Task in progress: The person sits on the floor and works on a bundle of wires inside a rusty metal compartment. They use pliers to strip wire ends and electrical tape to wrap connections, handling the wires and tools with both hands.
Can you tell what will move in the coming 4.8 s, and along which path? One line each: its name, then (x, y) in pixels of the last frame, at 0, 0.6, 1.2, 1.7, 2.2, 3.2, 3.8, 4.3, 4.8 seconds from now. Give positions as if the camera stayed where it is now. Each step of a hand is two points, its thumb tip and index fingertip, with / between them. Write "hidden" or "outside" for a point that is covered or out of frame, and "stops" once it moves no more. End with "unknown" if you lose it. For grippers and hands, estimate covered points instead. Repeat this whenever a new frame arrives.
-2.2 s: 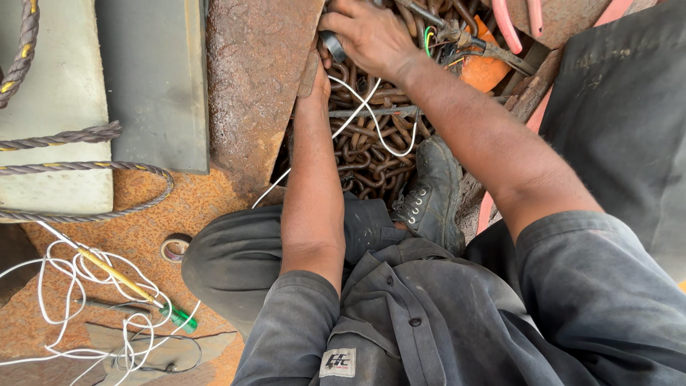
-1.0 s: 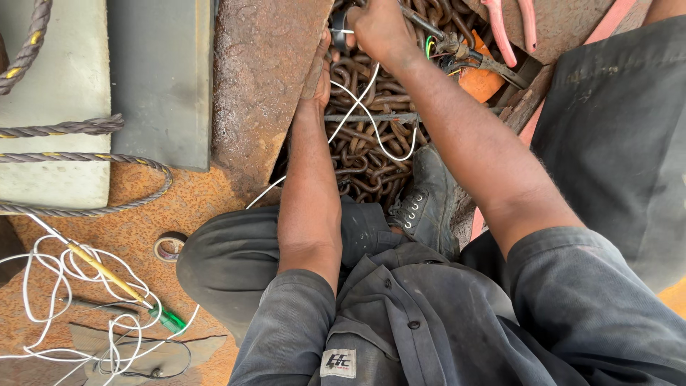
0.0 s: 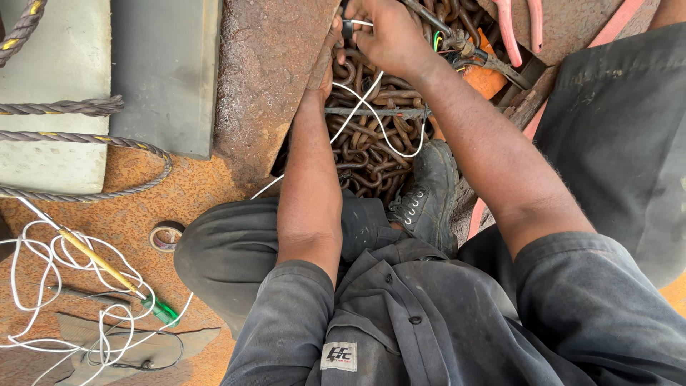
black electrical tape roll: (346, 24) (352, 39) (352, 12) (345, 24) (342, 28) (352, 5) (346, 23) (348, 23) hidden
white wire: (362, 101) (369, 105) (373, 110) (371, 106) (368, 103) (388, 102) (391, 116) (383, 104) (390, 104)
left hand: (340, 17)/(339, 18) (342, 17)/(343, 22) (338, 16)/(341, 21) (329, 29)/(331, 25) (351, 27)/(352, 21) (348, 7)/(348, 6) (330, 12)/(315, 9) (340, 32)/(324, 29) (337, 17)/(341, 29)
right hand: (354, 37)/(353, 19) (362, 27)/(354, 13) (344, 36)/(357, 23) (345, 2)/(358, 24) (341, 8)/(352, 24) (360, 19)/(364, 17) (345, 40)/outside (346, 42)/outside outside/(355, 0)

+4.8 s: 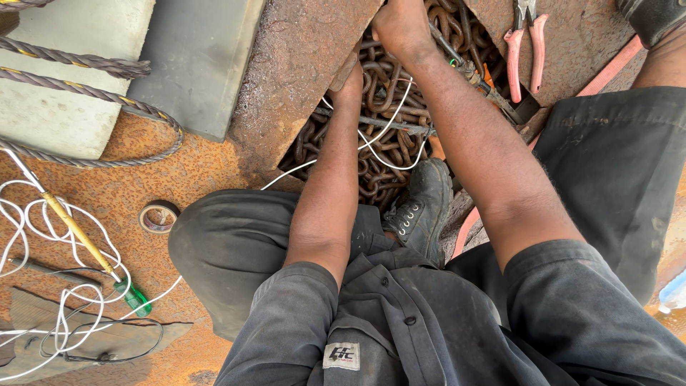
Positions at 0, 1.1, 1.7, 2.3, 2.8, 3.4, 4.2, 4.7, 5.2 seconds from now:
black electrical tape roll: hidden (369, 34) (370, 43) (363, 40) (359, 38) (345, 54) (342, 66) (336, 65) (350, 74)
white wire: (390, 121) (375, 113) (388, 118) (387, 128) (375, 120) (368, 132) (361, 139) (351, 141) (344, 139)
left hand: (352, 32)/(353, 44) (348, 34)/(361, 33) (354, 39)/(352, 28) (347, 27)/(360, 23) (355, 30)/(347, 20) (354, 42)/(354, 48) (339, 52)/(334, 48) (341, 55)/(346, 52) (350, 67)/(358, 56)
right hand: (374, 15)/(373, 20) (376, 1)/(382, 14) (374, 28)/(377, 30) (372, 16)/(370, 31) (362, 5)/(367, 23) (339, 29)/(350, 36) (332, 32)/(338, 36) unknown

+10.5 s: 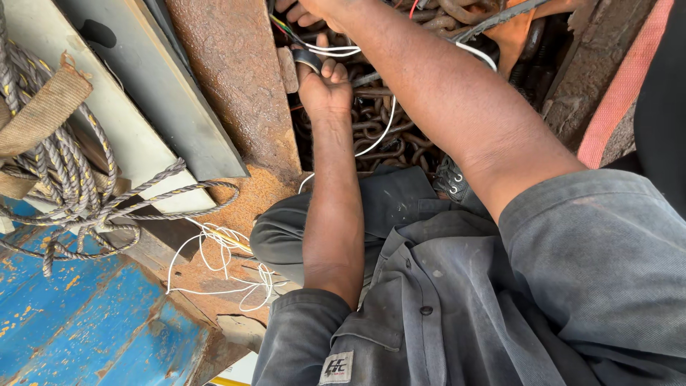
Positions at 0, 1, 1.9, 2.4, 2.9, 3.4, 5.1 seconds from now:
black electrical tape roll: (307, 61) (371, 89) (349, 130) (302, 11) hidden hidden (404, 55)
white wire: (348, 50) (361, 62) (385, 25) outside outside outside (345, 43)
left hand: (302, 52)/(306, 39) (371, 69)/(383, 65) (346, 111)/(344, 90) (281, 2)/outside unknown

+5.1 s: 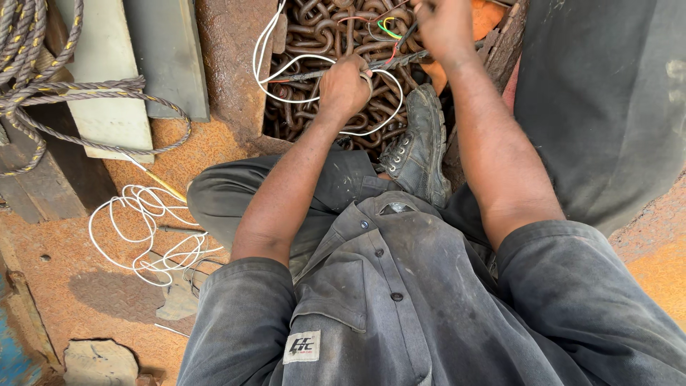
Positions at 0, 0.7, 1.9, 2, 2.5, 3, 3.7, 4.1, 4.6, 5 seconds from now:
black electrical tape roll: (364, 84) (368, 79) (379, 79) (388, 80) (391, 92) (372, 119) (352, 86) (346, 102) (353, 112) (292, 117)
white wire: (322, 60) (325, 61) (345, 41) (355, 40) (346, 42) (307, 116) (293, 93) (287, 91) (286, 92) (301, 74)
pink-handled pliers: outside outside outside outside outside outside (383, 181) (368, 178) (378, 151) (359, 185)
left hand: (363, 75)/(365, 71) (372, 69)/(371, 66) (373, 67)/(380, 54) (381, 68)/(386, 55) (381, 86)/(384, 76) (368, 112)/(372, 102) (355, 85)/(361, 78) (348, 99)/(355, 94) (348, 105)/(355, 93) (305, 100)/(315, 109)

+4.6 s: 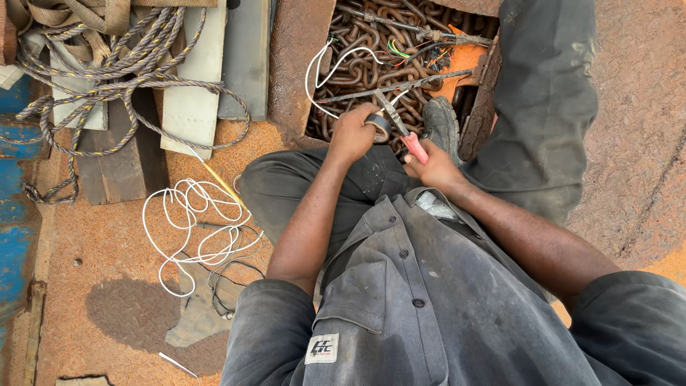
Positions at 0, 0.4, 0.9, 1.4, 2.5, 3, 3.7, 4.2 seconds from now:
black electrical tape roll: (377, 128) (330, 123) (362, 132) (377, 141) (369, 141) (368, 142) (355, 119) (373, 129)
white wire: (325, 110) (341, 88) (357, 98) (356, 107) (356, 109) (359, 108) (358, 90) (356, 96)
pink-handled pliers: (403, 131) (389, 141) (403, 140) (402, 141) (398, 137) (397, 142) (398, 127) (400, 126)
left hand: (373, 121)/(379, 112) (341, 110)/(348, 117) (365, 125)/(368, 116) (378, 129)/(377, 122) (372, 130)/(371, 125) (362, 136)/(366, 135) (365, 107)/(368, 119) (376, 118)/(374, 112)
right hand: (405, 159)/(410, 154) (400, 165)/(390, 173) (415, 185)/(405, 182) (411, 190)/(393, 177) (404, 175)/(416, 150) (411, 181)/(410, 167) (414, 175)/(401, 169) (427, 163)/(423, 153)

